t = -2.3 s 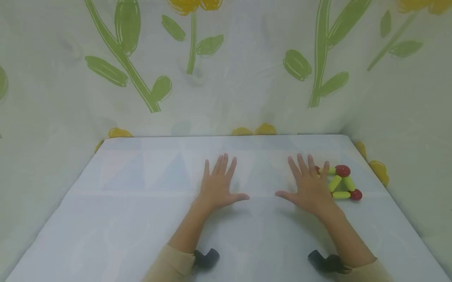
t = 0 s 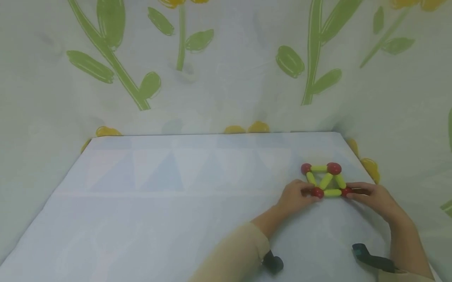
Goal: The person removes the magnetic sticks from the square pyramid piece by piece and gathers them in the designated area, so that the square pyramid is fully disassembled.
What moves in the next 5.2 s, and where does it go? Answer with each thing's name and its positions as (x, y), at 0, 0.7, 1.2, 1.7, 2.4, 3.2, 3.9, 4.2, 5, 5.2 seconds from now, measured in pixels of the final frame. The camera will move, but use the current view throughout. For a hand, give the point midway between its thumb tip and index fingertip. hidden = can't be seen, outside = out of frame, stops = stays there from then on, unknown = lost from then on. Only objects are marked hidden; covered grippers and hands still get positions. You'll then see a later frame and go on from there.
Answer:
magnetic stick-and-ball pyramid frame: (326, 181) (316, 181) (306, 182) (296, 181) (280, 183) (260, 187) (241, 192) (238, 192) stops
red magnetic ball: (334, 168) (324, 169) (314, 170) (302, 170) (284, 171) (263, 175) (242, 181) stops
yellow-green magnetic stick: (326, 182) (316, 182) (305, 182) (293, 181) (276, 184) (256, 188) (235, 194) (231, 194) stops
yellow-green magnetic stick: (340, 181) (330, 182) (320, 183) (309, 182) (292, 184) (271, 188) (250, 193) stops
yellow-green magnetic stick: hidden hidden hidden hidden hidden (270, 174) (250, 179) stops
left hand: (318, 193) (307, 193) (296, 194) (285, 194) (268, 197) (246, 201) (226, 207) (224, 198) (241, 181) (240, 180)
right hand: (346, 192) (336, 193) (325, 193) (315, 192) (297, 194) (276, 198) (255, 204) (249, 201) (244, 197) (246, 196)

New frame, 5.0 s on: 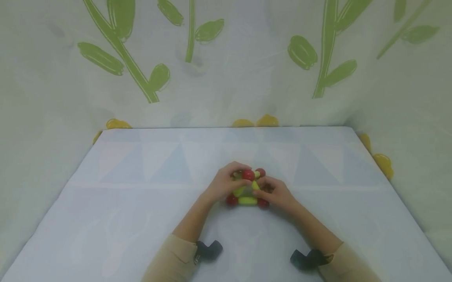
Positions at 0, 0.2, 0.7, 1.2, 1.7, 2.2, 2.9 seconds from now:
red magnetic ball: (249, 175) (247, 174) (246, 173) (248, 176) (248, 180) (245, 175) (241, 164)
yellow-green magnetic stick: (239, 191) (238, 191) (237, 190) (236, 190) (236, 181) hidden hidden
yellow-green magnetic stick: (256, 187) (257, 188) (260, 193) (256, 198) (245, 203) (243, 202) (228, 191)
yellow-green magnetic stick: (257, 174) (256, 174) (255, 174) (257, 178) (258, 185) (265, 185) (261, 189)
left hand: (250, 176) (249, 175) (248, 174) (249, 176) (249, 181) (247, 177) (240, 163)
right hand: (253, 191) (255, 191) (257, 196) (258, 180) (254, 189) (260, 190) (255, 194)

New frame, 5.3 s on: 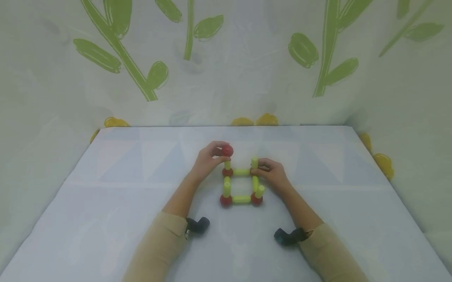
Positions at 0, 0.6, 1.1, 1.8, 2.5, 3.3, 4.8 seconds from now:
red magnetic ball: (227, 150) (227, 148) (223, 143) (207, 138) (212, 138) stops
yellow-green magnetic stick: (227, 164) (228, 163) (227, 162) (232, 156) (232, 156) (231, 156) (219, 153)
left hand: (228, 152) (228, 148) (223, 144) (207, 137) (210, 137) (220, 143) (219, 153)

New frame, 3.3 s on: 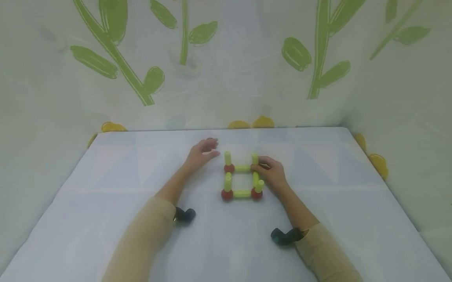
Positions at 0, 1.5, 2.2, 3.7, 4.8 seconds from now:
yellow-green magnetic stick: (227, 158) (215, 156) (210, 156) stops
left hand: (216, 146) (215, 155) (209, 156) (219, 178) (227, 188)

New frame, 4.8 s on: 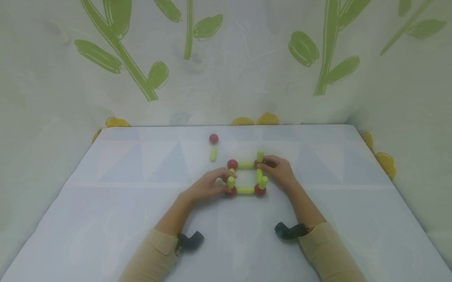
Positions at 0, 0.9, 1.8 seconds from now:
yellow-green magnetic stick: (231, 183) (227, 177) (200, 161)
left hand: (231, 186) (227, 178) (199, 162)

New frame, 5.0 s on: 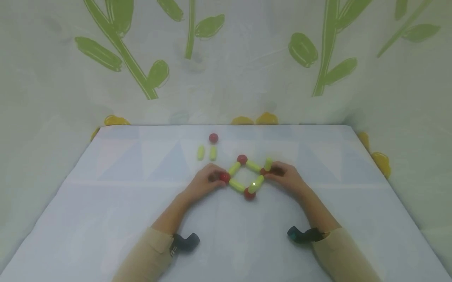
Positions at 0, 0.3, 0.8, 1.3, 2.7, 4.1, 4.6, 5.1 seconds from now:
yellow-green magnetic stick: (253, 187) (250, 189) (243, 185) (239, 180) (240, 182) (234, 178) (233, 178) (218, 169)
left hand: (224, 179) (226, 175) (232, 166) (234, 162) (241, 189) (237, 176) (237, 177) (221, 170)
right hand: (264, 173) (268, 181) (267, 185) (267, 187) (262, 162) stops

